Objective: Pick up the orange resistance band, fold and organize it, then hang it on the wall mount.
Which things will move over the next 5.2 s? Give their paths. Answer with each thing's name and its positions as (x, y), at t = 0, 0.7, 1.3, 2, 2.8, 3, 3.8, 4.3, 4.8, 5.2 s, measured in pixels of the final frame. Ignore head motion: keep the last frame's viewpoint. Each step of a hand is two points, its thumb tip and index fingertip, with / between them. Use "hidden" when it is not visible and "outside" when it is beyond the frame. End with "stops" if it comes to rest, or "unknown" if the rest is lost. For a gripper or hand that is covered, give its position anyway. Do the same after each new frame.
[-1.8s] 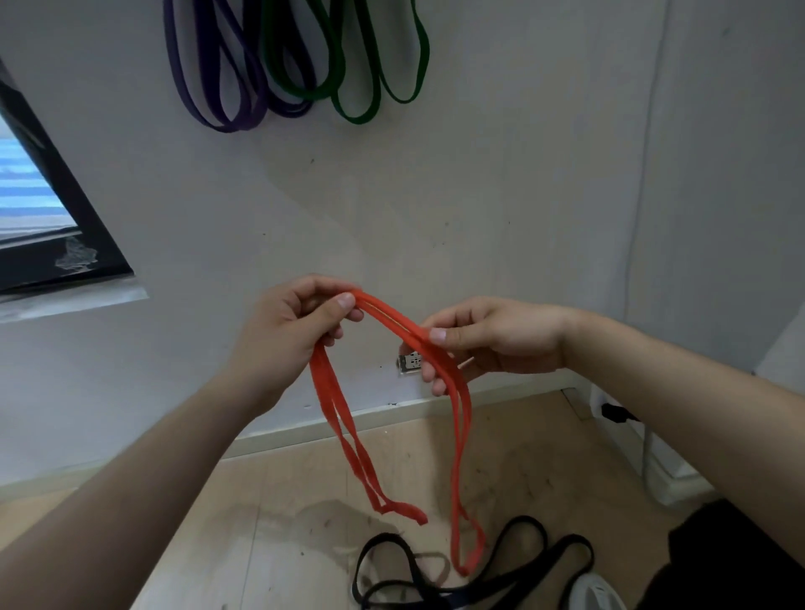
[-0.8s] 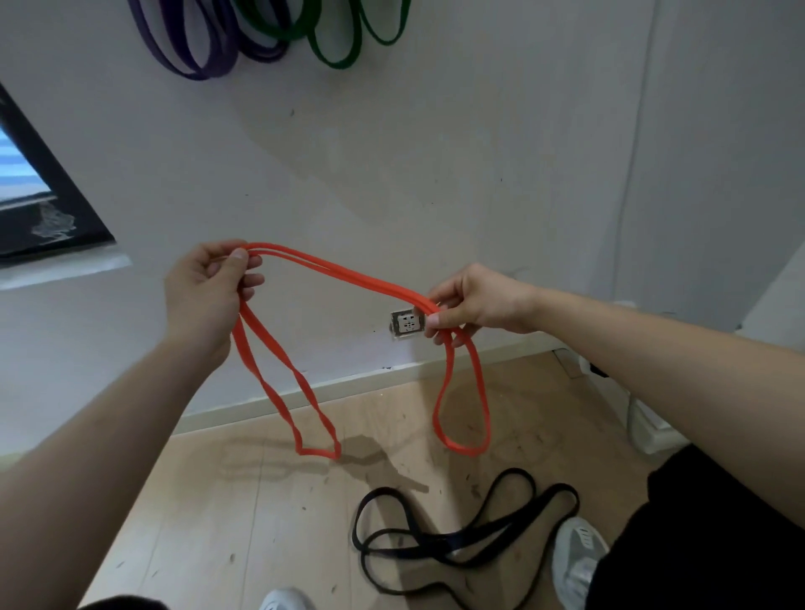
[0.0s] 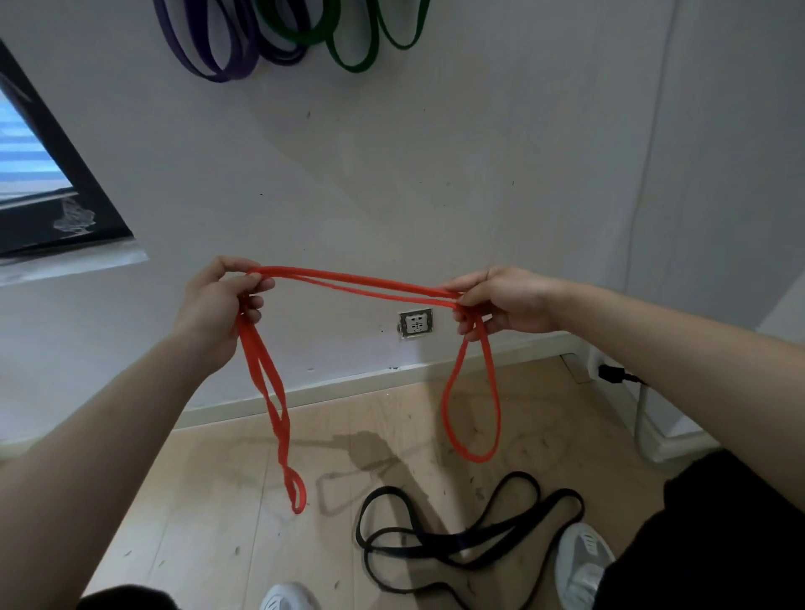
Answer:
orange resistance band: (333, 279) (329, 284) (345, 284) (443, 280) (451, 274) (455, 270) (421, 247) (402, 246) (402, 279) (425, 247)
left hand: (251, 280)/(255, 271) (256, 278)/(260, 266) (277, 307)/(278, 302) (420, 303)/(424, 276) (438, 289)/(460, 287) (435, 289)/(465, 287) (405, 259)/(421, 249) (388, 241)/(412, 233) (398, 297)/(402, 282) (414, 302)/(430, 292)
right hand: (463, 304)/(434, 301) (461, 334)/(459, 335) (471, 248)/(465, 252) (471, 216)/(463, 226) (500, 178)/(490, 186) (519, 172)/(513, 181) (524, 195)/(517, 205) (468, 328)/(461, 320) (411, 255)/(409, 277) (444, 212)/(437, 233)

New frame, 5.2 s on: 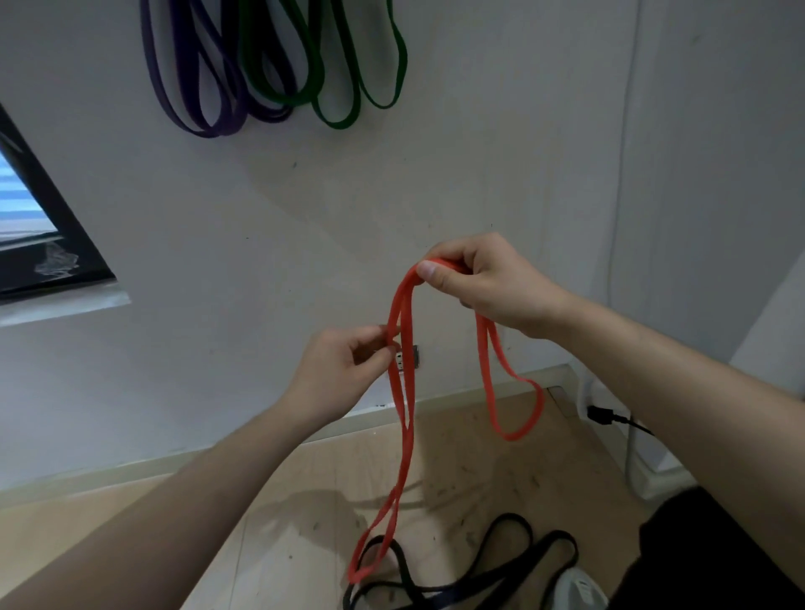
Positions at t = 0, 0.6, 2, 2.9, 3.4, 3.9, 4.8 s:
orange resistance band: (404, 296) (427, 259) (403, 301) (414, 278) (421, 273) (414, 288) (411, 326)
left hand: (394, 348)/(410, 338) (398, 329)/(419, 332) (387, 304)/(401, 304) (377, 332)/(365, 329) (381, 319)/(367, 303) (419, 351)/(424, 349) (412, 332)/(419, 337)
right hand: (420, 264)/(415, 283) (442, 242)/(428, 261) (419, 340)/(420, 341) (421, 264)/(427, 287) (435, 260)/(440, 285) (423, 265)/(424, 292) (415, 340)/(403, 333)

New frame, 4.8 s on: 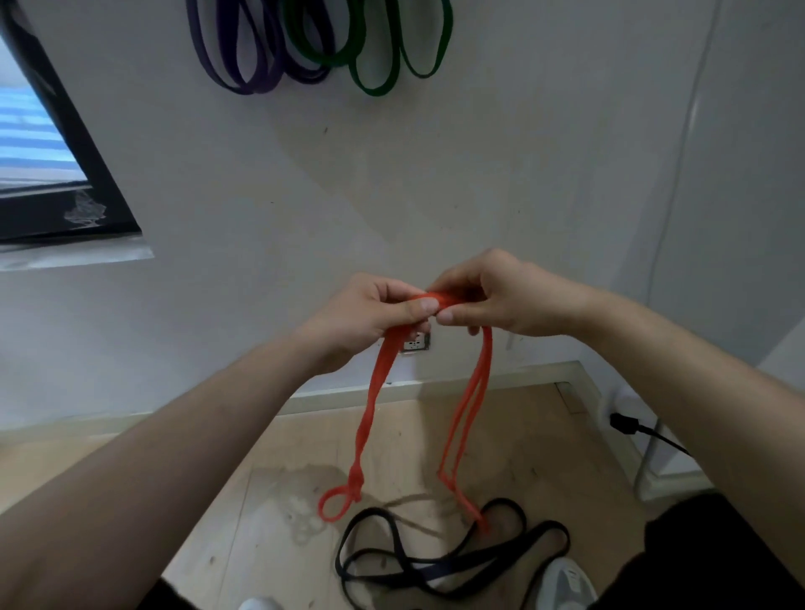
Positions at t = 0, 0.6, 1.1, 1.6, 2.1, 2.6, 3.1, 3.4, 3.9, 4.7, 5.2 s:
orange resistance band: (434, 301) (465, 245) (482, 251) (479, 256) (438, 282) (459, 274) (479, 271) (460, 307) (466, 287) (434, 278) (482, 339)
left hand: (434, 307)/(441, 312) (422, 361)/(424, 352) (396, 341)/(376, 335) (358, 325)/(342, 319) (419, 339)/(425, 307) (430, 327)/(434, 316) (377, 304)/(387, 307) (367, 265)/(382, 256) (354, 265)/(369, 251) (405, 278)/(418, 261) (400, 289)/(399, 282)
right hand: (437, 315)/(425, 308) (474, 238)/(469, 250) (492, 251)/(487, 259) (486, 257)/(482, 266) (444, 285)/(434, 287) (463, 279)/(454, 281) (505, 279)/(496, 284) (482, 330)/(468, 331) (485, 301)/(469, 310) (415, 290)/(415, 297) (417, 283)/(414, 298)

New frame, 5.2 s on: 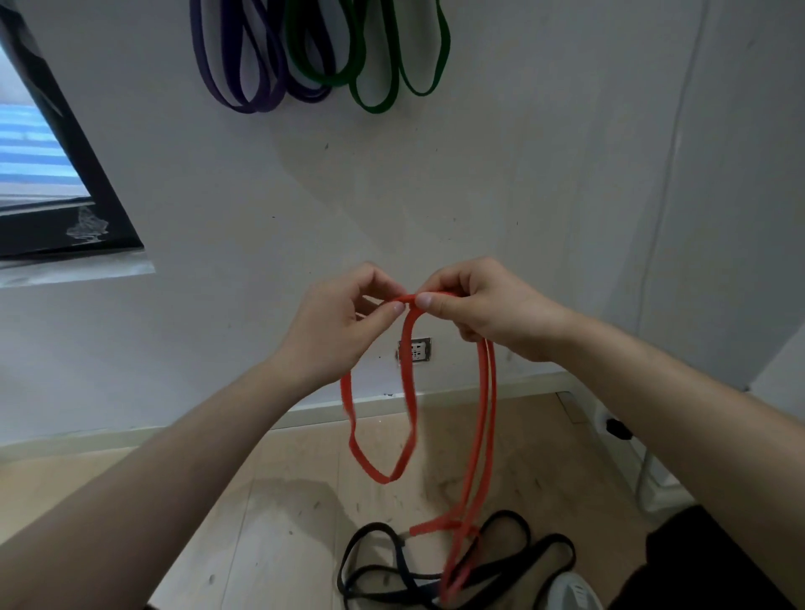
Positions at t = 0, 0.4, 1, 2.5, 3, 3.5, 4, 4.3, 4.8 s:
orange resistance band: (484, 352) (496, 346) (495, 342) (510, 321) (506, 326) (508, 334) (501, 343) (447, 377) (479, 383)
left hand: (402, 304)/(401, 296) (399, 331)/(413, 318) (419, 333)/(420, 319) (399, 294)/(393, 272) (384, 288)/(385, 277) (361, 276)/(387, 262) (373, 277)/(380, 259) (407, 310)/(396, 295) (394, 319)/(407, 306)
right hand: (419, 297)/(416, 312) (442, 283)/(441, 302) (453, 282)/(439, 290) (479, 240)/(466, 255) (472, 250)/(460, 264) (473, 256)/(462, 270) (466, 286)/(458, 288) (407, 325)/(400, 301) (407, 320)/(404, 316)

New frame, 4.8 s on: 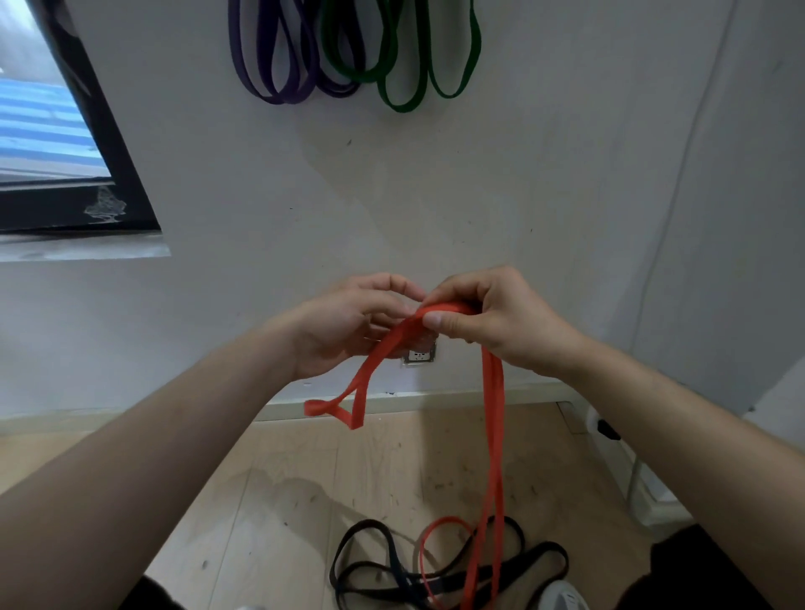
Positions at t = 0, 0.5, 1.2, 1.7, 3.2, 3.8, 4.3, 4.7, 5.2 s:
orange resistance band: (493, 384) (515, 370) (548, 365) (541, 366) (482, 394) (468, 290) (433, 193) (433, 233) (385, 201)
left hand: (413, 315)/(426, 304) (404, 408)/(419, 389) (372, 332)/(381, 320) (353, 297)/(361, 290) (426, 297)/(433, 306) (301, 294)/(308, 301) (383, 332)/(384, 323) (425, 233)/(428, 245) (358, 204)/(356, 219)
right hand: (426, 317)/(422, 314) (478, 279)/(475, 280) (516, 270)/(513, 275) (510, 276)/(507, 280) (446, 334)/(445, 321) (477, 318)/(476, 313) (436, 205)/(433, 198) (430, 248)/(434, 229) (417, 262)/(414, 258)

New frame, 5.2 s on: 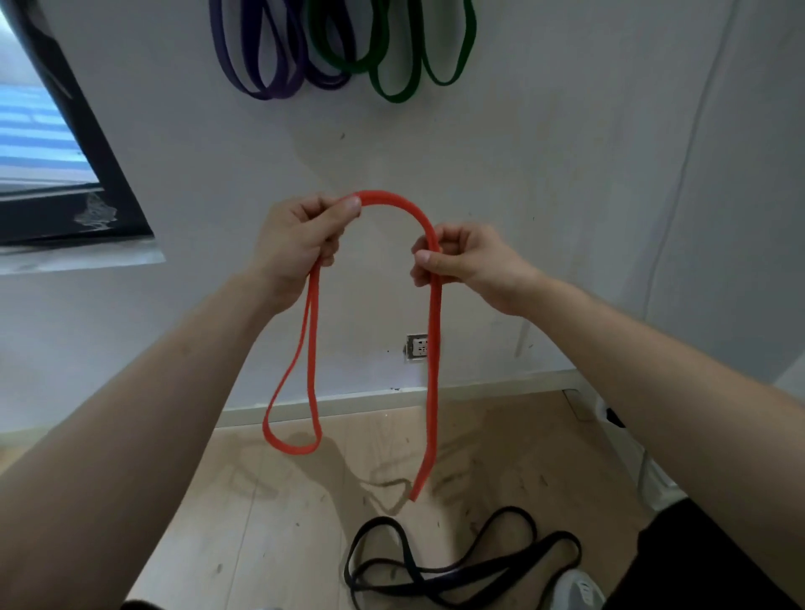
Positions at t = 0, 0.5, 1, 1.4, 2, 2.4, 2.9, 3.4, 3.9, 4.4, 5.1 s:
orange resistance band: (384, 199) (413, 186) (441, 322) (465, 289) (532, 269) (514, 303) (441, 305) (392, 344) (415, 289) (478, 33) outside
left hand: (356, 204)/(354, 220) (399, 259)/(405, 255) (457, 291)/(448, 259) (472, 358)/(470, 354) (546, 357)/(543, 343) (492, 367)/(489, 360) (409, 311)/(406, 308) (414, 304)/(407, 305) (410, 280)/(409, 272) outside outside
right hand: (419, 260)/(416, 256) (417, 198)/(410, 190) (441, 194)/(438, 179) (514, 138)/(513, 129) (587, 111)/(590, 102) (626, 154)/(633, 149) (559, 312)/(561, 302) (416, 329)/(410, 285) (427, 245)/(426, 243) outside outside

